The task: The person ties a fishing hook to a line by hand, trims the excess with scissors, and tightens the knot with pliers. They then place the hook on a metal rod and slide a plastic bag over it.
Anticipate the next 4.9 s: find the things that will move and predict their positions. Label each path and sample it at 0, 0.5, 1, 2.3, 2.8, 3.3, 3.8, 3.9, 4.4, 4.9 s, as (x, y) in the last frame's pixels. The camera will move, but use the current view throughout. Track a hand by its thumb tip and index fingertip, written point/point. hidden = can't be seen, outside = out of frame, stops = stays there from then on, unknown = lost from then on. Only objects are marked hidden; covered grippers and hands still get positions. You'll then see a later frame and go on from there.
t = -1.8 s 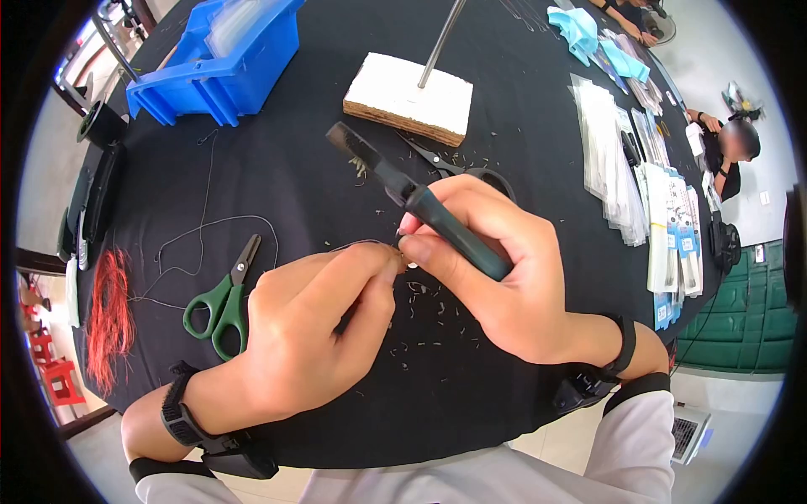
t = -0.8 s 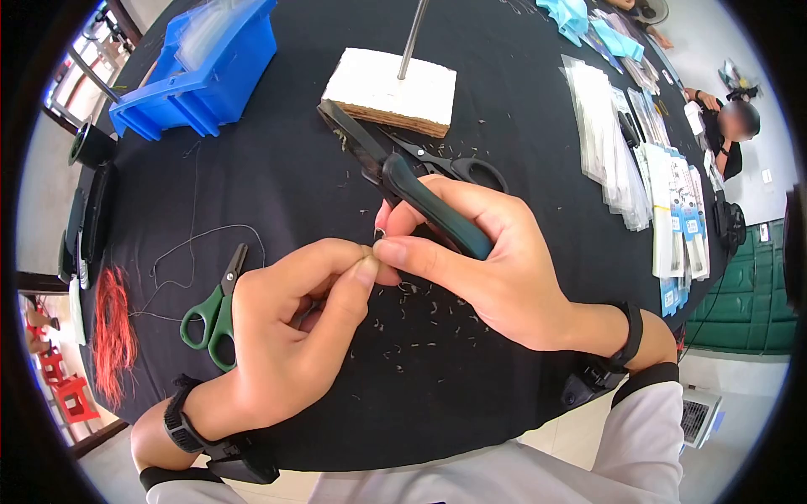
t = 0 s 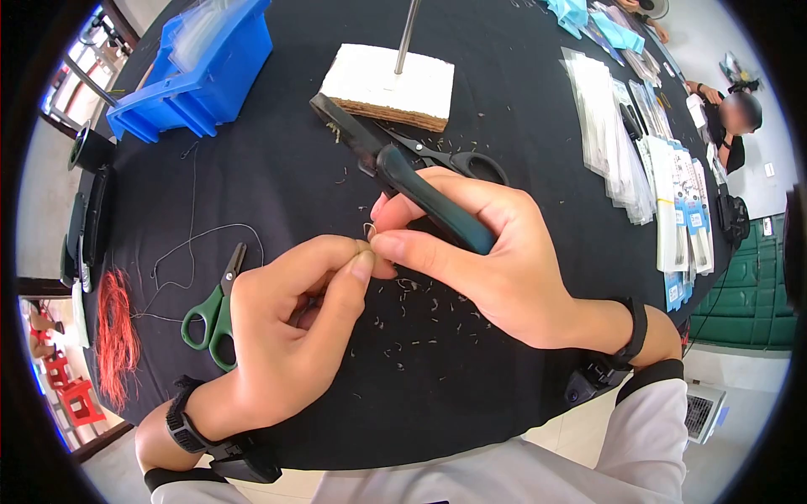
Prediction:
black pliers with teal handles: (391, 164) (383, 174) (418, 158) (408, 198) (406, 201) (432, 199) (413, 192) (411, 195) (407, 207) (421, 211)
fishing hook tied to line: (369, 234) (369, 236) (337, 211) (320, 205) (312, 200) (329, 208) (312, 195) (313, 195) (317, 199) (320, 208)
left hand: (356, 264)/(376, 270) (350, 264)/(366, 263) (317, 229)/(347, 245) (300, 220)/(335, 247) (295, 211)/(330, 234) (306, 231)/(339, 256) (292, 212)/(328, 238) (292, 213)/(328, 239) (295, 214)/(332, 247) (305, 225)/(338, 259)
right hand: (390, 246)/(382, 233) (399, 244)/(387, 228) (435, 214)/(429, 177) (420, 248)/(426, 211) (434, 238)/(425, 199) (422, 252)/(454, 227) (479, 223)/(419, 178) (479, 223)/(416, 176) (459, 229)/(425, 192) (418, 255)/(446, 227)

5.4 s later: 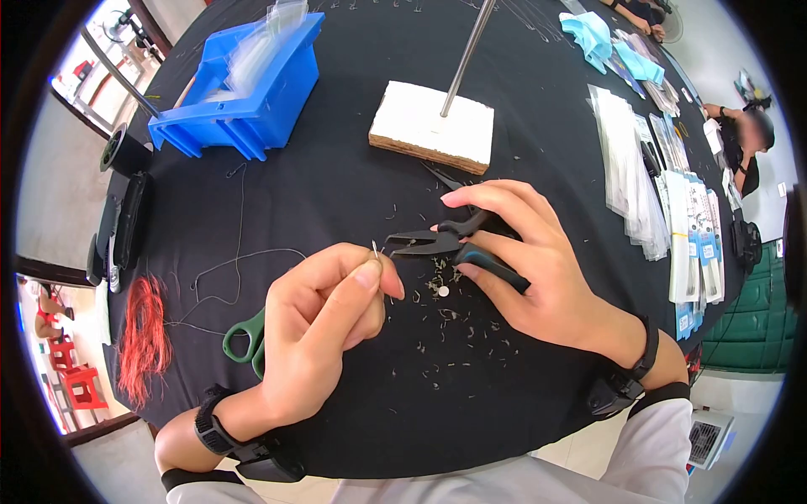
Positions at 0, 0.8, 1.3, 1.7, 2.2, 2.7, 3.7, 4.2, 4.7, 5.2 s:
black pliers with teal handles: (455, 242) (455, 258) (463, 247) (452, 259) (459, 271) (459, 274) (478, 260) (464, 261) (511, 310) (516, 392)
fishing hook tied to line: (376, 249) (380, 258) (379, 262) (388, 269) (389, 278) (391, 277) (380, 268) (379, 266) (366, 254) (367, 255)
left hand: (366, 264)/(393, 294) (372, 273)/(395, 305) (373, 274)/(400, 308) (382, 281)/(403, 317) (386, 286)/(407, 316) (388, 288)/(408, 317) (377, 284)/(398, 312) (373, 284)/(396, 308) (363, 272)/(387, 299) (365, 269)/(389, 295)
right hand: (468, 272)/(465, 249) (463, 286)/(477, 263) (461, 285)/(475, 259) (469, 286)/(468, 262) (457, 305)/(487, 273) (454, 301)/(470, 263) (479, 291)/(502, 290) (488, 287)/(464, 326) (546, 355)/(513, 380) (542, 423)/(522, 422)

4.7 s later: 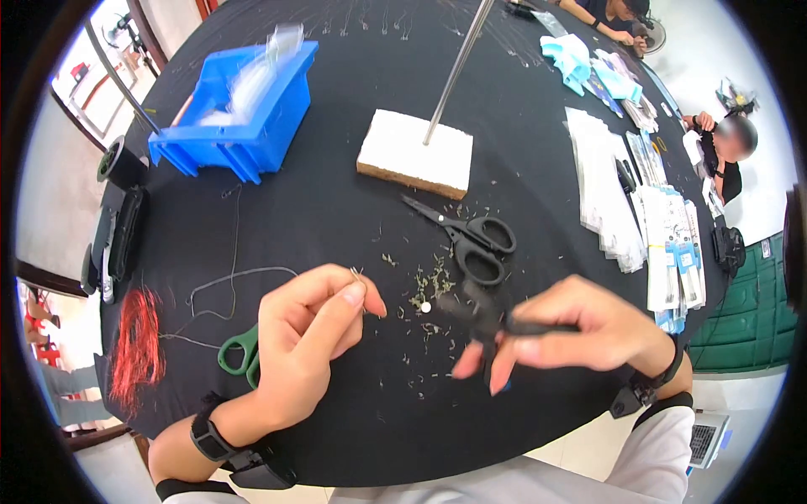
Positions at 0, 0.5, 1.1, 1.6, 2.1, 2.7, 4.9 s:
black pliers with teal handles: (487, 320) (495, 394) (468, 338) (480, 334) (481, 343) (469, 342) (457, 347)
fishing hook tied to line: (357, 272) (358, 273) (372, 282) stops
left hand: (355, 288)/(376, 313) (356, 286)/(378, 309) (372, 296)/(392, 316) (369, 292)/(386, 316) stops
right hand: (519, 357)/(492, 382) (521, 420)/(503, 422) (473, 358)/(490, 379) (494, 341)/(510, 343) (497, 351)/(513, 336) (465, 323)/(463, 318) (458, 329)/(451, 322)

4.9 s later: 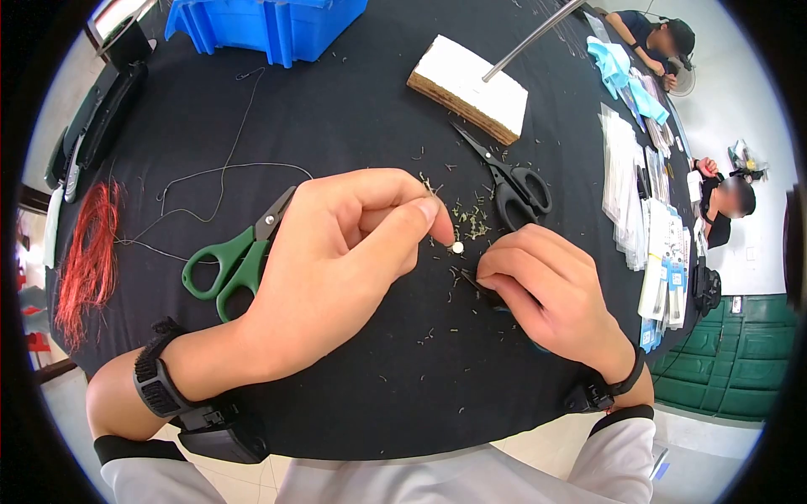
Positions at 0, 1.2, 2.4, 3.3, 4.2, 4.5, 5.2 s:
black pliers with teal handles: (492, 300) (521, 290) (509, 255) (520, 261) (519, 273) (519, 260) (523, 256)
fishing hook tied to line: (430, 190) (434, 192) (461, 223) (467, 241) (472, 240) (470, 226) (470, 224)
left hand: (433, 199)/(439, 242) (435, 203)/(437, 246) (460, 232)/(454, 281) (461, 250)/(469, 284) (461, 248)/(469, 285) (457, 236)/(467, 265) (464, 232)/(460, 267)
right hand: (494, 280)/(494, 268) (542, 342)/(556, 316) (512, 291)/(535, 262) (530, 272)/(538, 248) (513, 298)/(550, 277) (510, 290)/(541, 274) (515, 287)/(535, 273)

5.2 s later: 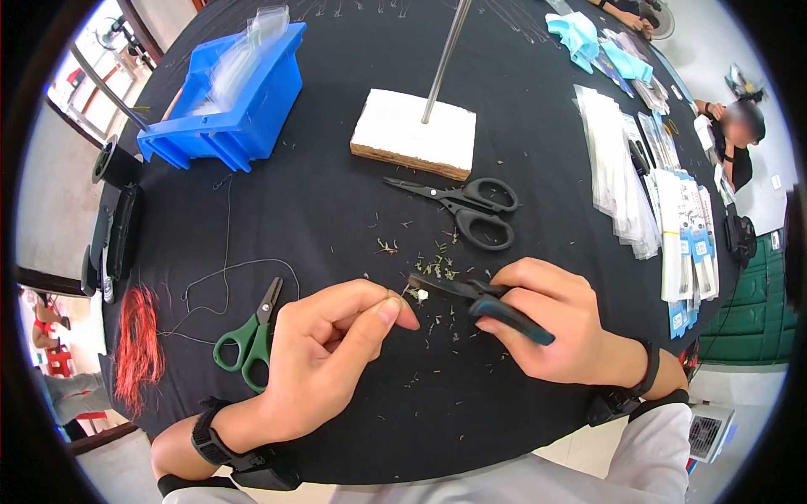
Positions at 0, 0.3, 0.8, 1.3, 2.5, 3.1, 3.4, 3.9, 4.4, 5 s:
black pliers with teal handles: (483, 297) (485, 274) (463, 323) (468, 309) (461, 322) (464, 322) (470, 313) (465, 317) (461, 335) (461, 342)
fishing hook tied to line: (405, 291) (435, 330) (449, 346) (434, 325) (396, 288) (397, 294) (404, 295) (399, 291) stops
left hand: (392, 304)/(407, 327) (414, 340)/(423, 359) (426, 354)/(436, 354) (410, 334)/(419, 329) (383, 309)/(388, 310) (389, 313)/(390, 315) (390, 306)/(392, 312) (382, 302)/(384, 297) (372, 316)/(374, 308) (380, 321)/(385, 310)
right hand: (480, 328)/(497, 312) (477, 331)/(468, 299) (471, 347)/(480, 328) (479, 331)/(476, 311) (471, 363)/(475, 359) (477, 367)/(473, 361) (483, 352)/(490, 356) (470, 355)/(481, 341) (473, 376)/(460, 359) (459, 385)/(478, 364)

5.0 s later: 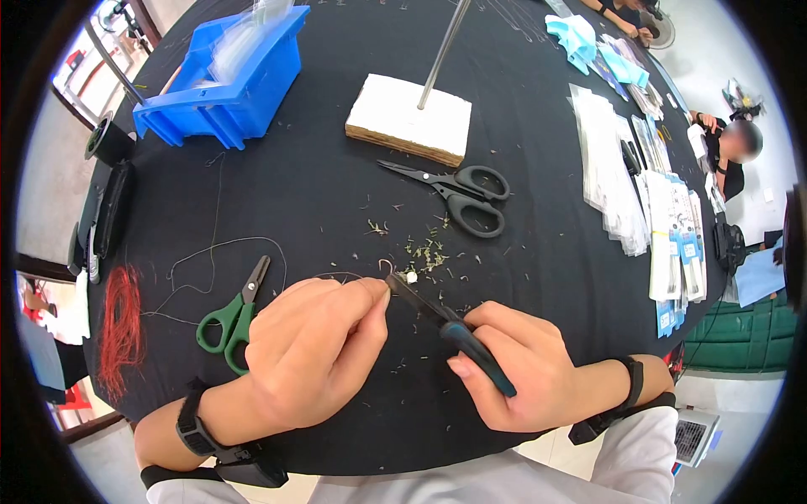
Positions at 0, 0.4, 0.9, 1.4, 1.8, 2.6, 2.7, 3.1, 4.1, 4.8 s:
black pliers with teal handles: (450, 326) (443, 323) (446, 318) (440, 324) (443, 321) (449, 330) (448, 329) (456, 335) (460, 313) (459, 283)
fishing hook tied to line: (386, 268) (386, 264) (385, 269) (382, 277) (379, 278) (387, 285) (386, 287) (397, 299) (403, 297) (381, 266)
left hand: (369, 300)/(375, 286) (367, 295)/(374, 284) (369, 262)/(371, 260) (369, 269)/(372, 269) (365, 268)/(368, 269) (374, 277)/(378, 279) (374, 276)/(379, 281) (389, 282)/(394, 303) (382, 303)/(392, 293) (362, 270)/(377, 280)
right hand: (447, 370)/(467, 349) (443, 366)/(461, 348) (451, 360)/(463, 345) (449, 369)/(459, 350) (450, 363)/(462, 339) (455, 366)/(468, 348) (457, 365)/(467, 351) (474, 365)/(473, 365) (476, 344)/(471, 353) (470, 323)/(482, 288)

